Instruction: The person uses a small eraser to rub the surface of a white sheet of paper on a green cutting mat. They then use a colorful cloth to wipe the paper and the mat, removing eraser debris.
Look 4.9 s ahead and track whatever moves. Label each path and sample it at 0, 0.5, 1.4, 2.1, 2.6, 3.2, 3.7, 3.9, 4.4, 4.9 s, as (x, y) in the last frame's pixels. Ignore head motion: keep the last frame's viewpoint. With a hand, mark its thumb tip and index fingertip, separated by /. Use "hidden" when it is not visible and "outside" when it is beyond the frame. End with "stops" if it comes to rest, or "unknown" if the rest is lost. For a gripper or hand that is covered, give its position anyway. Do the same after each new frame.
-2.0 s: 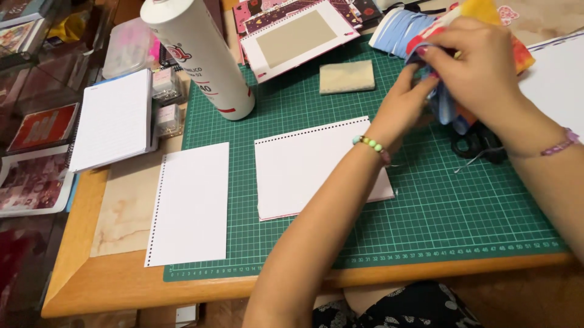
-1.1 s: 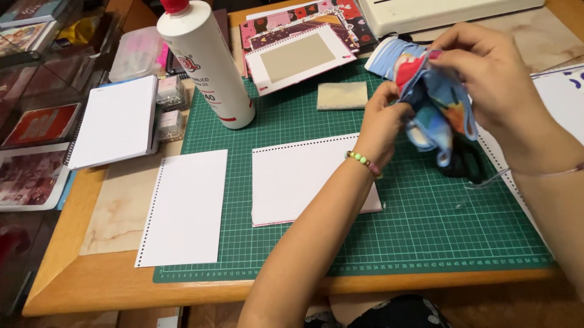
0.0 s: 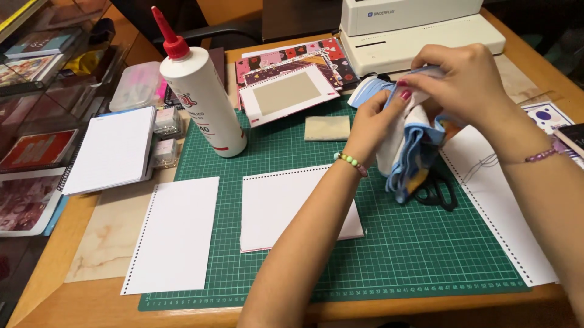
colorful cloth with blue trim: (411, 141) (421, 149) (423, 167) (447, 156) (439, 163) (431, 159) (430, 163) (428, 165) (436, 166) (439, 160)
left hand: (407, 96)/(401, 108) (408, 126)/(401, 122) (408, 134)/(408, 146) (447, 163)/(447, 129) (413, 148)/(418, 155) (405, 106)/(412, 125) (419, 120)/(417, 132) (416, 133)/(419, 134) (335, 194)/(331, 164) (336, 196)/(329, 169)
right hand: (401, 78)/(416, 74) (435, 107)/(404, 90) (442, 138)/(431, 126) (508, 99)/(439, 104) (462, 91)/(403, 98) (437, 101)/(421, 101) (420, 125)/(415, 112) (423, 123)/(432, 98) (368, 171)/(350, 160) (367, 182)/(353, 178)

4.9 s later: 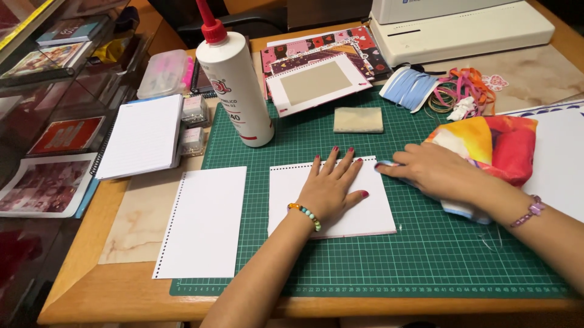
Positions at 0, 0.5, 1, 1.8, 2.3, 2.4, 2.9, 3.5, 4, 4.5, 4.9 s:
colorful cloth with blue trim: (482, 157) (469, 160) (468, 154) (444, 159) (453, 161) (456, 162) (466, 163) (472, 174) (473, 178) (480, 188) (484, 203)
left hand: (369, 191)/(360, 162) (368, 192)/(362, 160) (366, 192)/(360, 160) (366, 192)/(360, 161) (366, 194)/(361, 161) (366, 194)/(361, 161) (366, 193)/(362, 161) (366, 191)/(361, 160) (366, 191)/(361, 159) (364, 177)/(350, 151) (357, 204)/(376, 174)
right hand: (400, 177)/(384, 173) (403, 171)/(376, 166) (412, 205)/(382, 209) (389, 224)/(364, 233) (409, 227)/(379, 233) (412, 226)/(382, 233) (424, 223)/(392, 233) (470, 195)/(442, 190) (456, 190)/(428, 180) (436, 234)/(406, 214) (471, 198)/(443, 185)

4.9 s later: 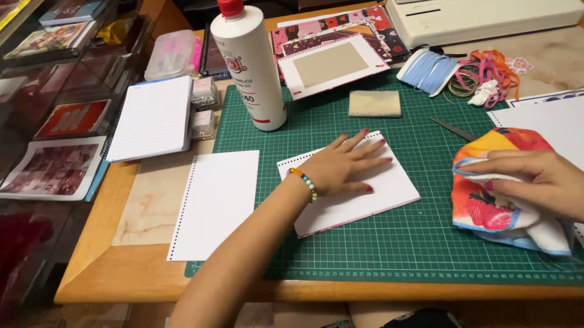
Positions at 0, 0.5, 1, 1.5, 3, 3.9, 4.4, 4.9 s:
colorful cloth with blue trim: (506, 190) (500, 180) (496, 177) (497, 175) (481, 176) (481, 177) (479, 179) (482, 181)
left hand: (372, 189)/(392, 160) (372, 173)/(364, 146) (373, 173)/(363, 146) (372, 172)/(363, 146) stops
right hand: (493, 184)/(463, 171) (424, 184)/(395, 175) (418, 183)/(392, 174) (412, 199)/(383, 196) (420, 219)/(372, 212) (418, 215)/(372, 213) (416, 222)/(372, 219) (409, 214)/(372, 204)

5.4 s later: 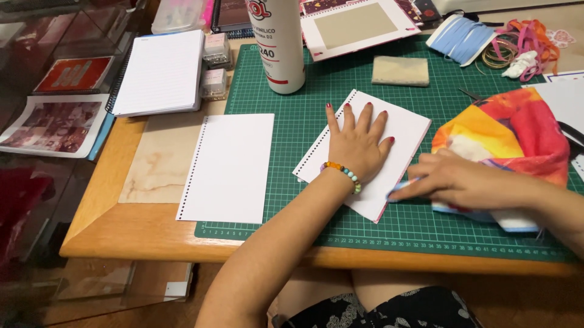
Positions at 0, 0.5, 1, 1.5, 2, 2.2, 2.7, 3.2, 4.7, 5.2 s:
colorful cloth with blue trim: (502, 153) (499, 156) (492, 161) (485, 162) (481, 179) (491, 177) (515, 154) (535, 170) (512, 155) (511, 151)
left hand: (392, 138)/(383, 111) (391, 137)/(382, 112) (392, 137)/(382, 111) (392, 138)/(382, 111) (391, 137)/(388, 108) (443, 147)/(460, 122) (534, 172)/(488, 163) (532, 146)/(535, 128) (451, 92)/(459, 117) (478, 116)/(489, 112)
right hand: (431, 194)/(388, 197) (430, 206)/(384, 199) (428, 217)/(378, 213) (422, 223)/(376, 225) (486, 184)/(462, 179) (534, 146)/(522, 125) (527, 120)/(538, 33) (557, 140)/(571, 71) (487, 90)/(470, 87) (508, 95)/(505, 65)

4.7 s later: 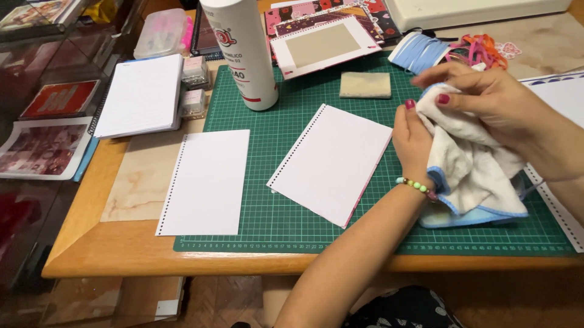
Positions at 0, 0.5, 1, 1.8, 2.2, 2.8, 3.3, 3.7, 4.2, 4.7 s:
colorful cloth with blue trim: (465, 159) (464, 155) (447, 170) (385, 173) (383, 173) (396, 175) (404, 178) (414, 180) (412, 181) (417, 183)
left hand: (410, 105)/(419, 126) (434, 125)/(444, 121) (329, 165)/(347, 140) stops
right hand: (437, 102)/(423, 100) (455, 106)/(452, 79) (393, 190)/(368, 181) (327, 194)/(313, 195) (333, 197)/(316, 201) (357, 207)/(335, 214) (367, 211)/(345, 223) (380, 216)/(353, 226) (365, 202)/(352, 216) (377, 204)/(369, 219)

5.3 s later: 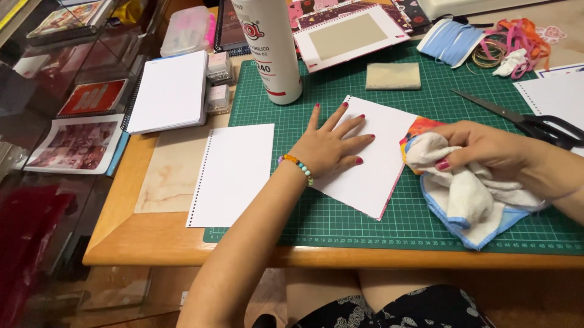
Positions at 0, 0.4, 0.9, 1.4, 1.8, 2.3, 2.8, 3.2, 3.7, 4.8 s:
colorful cloth with blue trim: (470, 182) (475, 183) (484, 159) (488, 125) (492, 138) (500, 145) (489, 156) (492, 180) (488, 170) (482, 165)
white punched sheet on pink-edged cover: (360, 156) (357, 160) (357, 160) (357, 160) (357, 160) (357, 160) (357, 160) (357, 160) (356, 159) (409, 53)
left hand: (362, 159)/(374, 136) (403, 152)/(415, 127) (468, 142)/(449, 130) (405, 115)/(407, 112) (446, 106)/(447, 116) (458, 94)/(448, 111) (451, 113)/(467, 109) (323, 123)/(330, 124) (333, 124)/(334, 107) (361, 76)/(364, 67)
right hand: (446, 169)/(413, 158) (450, 165)/(419, 139) (484, 117)/(473, 79) outside (537, 85)/(477, 44) (477, 81)/(462, 95) (462, 115)/(452, 87) (451, 155)/(456, 159) (395, 188)/(413, 165) (468, 116)/(449, 97)

